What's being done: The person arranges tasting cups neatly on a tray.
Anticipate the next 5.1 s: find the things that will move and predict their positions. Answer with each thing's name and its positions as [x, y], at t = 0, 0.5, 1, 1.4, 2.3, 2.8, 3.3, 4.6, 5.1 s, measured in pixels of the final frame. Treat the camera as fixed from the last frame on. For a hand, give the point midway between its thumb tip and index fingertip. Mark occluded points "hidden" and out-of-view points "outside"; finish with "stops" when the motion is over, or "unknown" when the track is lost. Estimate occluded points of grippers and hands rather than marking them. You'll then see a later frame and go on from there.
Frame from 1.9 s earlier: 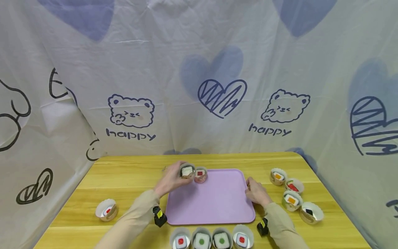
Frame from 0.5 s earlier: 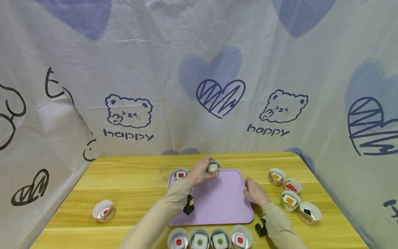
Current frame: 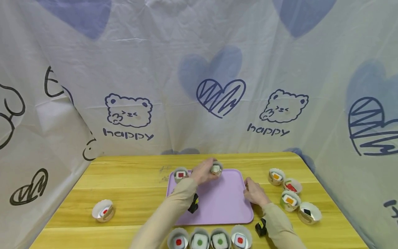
left hand: [216, 167] [216, 169] [216, 172] [216, 172] [213, 168] [196, 172] [173, 179] [112, 199] [109, 204]

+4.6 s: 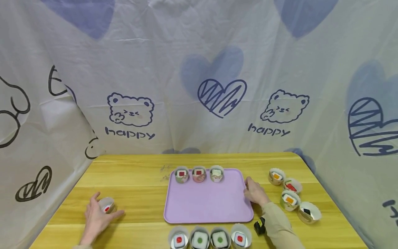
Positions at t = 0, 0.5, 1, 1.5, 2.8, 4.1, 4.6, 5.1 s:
paper cup with red-centered sushi: [106, 207] [105, 208] [106, 206] [114, 202] [146, 194] [189, 186] [202, 177] [212, 166]
left hand: [114, 197] [111, 202] [113, 202] [121, 198] [151, 191] [192, 184] [204, 174] [214, 164]

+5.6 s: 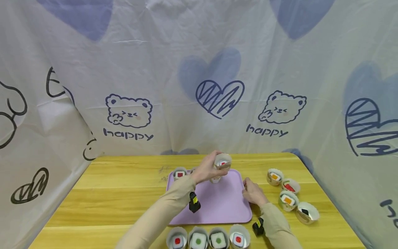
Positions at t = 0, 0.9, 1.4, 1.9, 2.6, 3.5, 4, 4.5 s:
paper cup with red-centered sushi: [223, 163] [233, 168] [233, 171] stops
left hand: [223, 161] [232, 166] [232, 169] [230, 170] [230, 168] [199, 171] [169, 182] [167, 190]

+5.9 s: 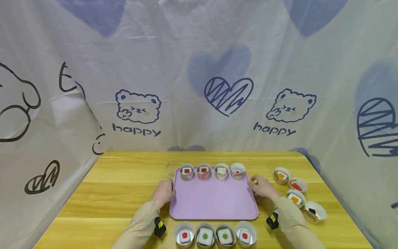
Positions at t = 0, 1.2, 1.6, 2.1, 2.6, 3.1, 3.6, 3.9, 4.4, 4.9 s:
paper cup with orange-centered sushi: [282, 176] [282, 176] [281, 175] [281, 175] [280, 175] [279, 175] [279, 175] [278, 171] [276, 164] [271, 159]
right hand: [245, 180] [268, 163] [270, 170] [271, 172] [272, 172] [272, 171] [271, 173] [271, 168] [269, 162] [265, 157]

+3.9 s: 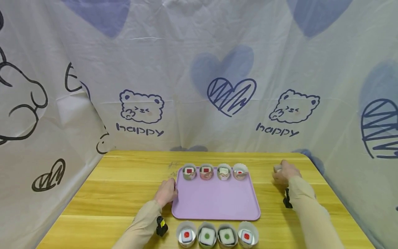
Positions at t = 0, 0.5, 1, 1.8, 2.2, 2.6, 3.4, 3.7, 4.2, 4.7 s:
paper cup with orange-centered sushi: [280, 172] [279, 164] [274, 160] [254, 156] [245, 157] [234, 160] [207, 171] [200, 176] [193, 181] [191, 185]
right hand: [273, 169] [271, 163] [267, 157] [248, 155] [239, 155] [228, 160] [202, 170] [197, 174] [191, 180] [188, 183]

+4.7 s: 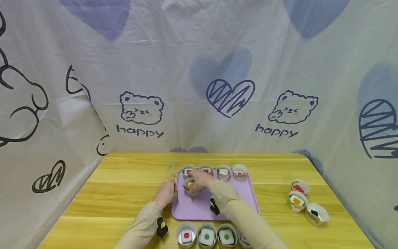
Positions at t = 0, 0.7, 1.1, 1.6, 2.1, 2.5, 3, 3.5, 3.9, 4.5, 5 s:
right hand: [188, 184] [188, 184] [188, 184] [186, 184] [186, 183] [186, 183] [187, 182] [203, 178] [227, 175] [282, 178] [290, 187]

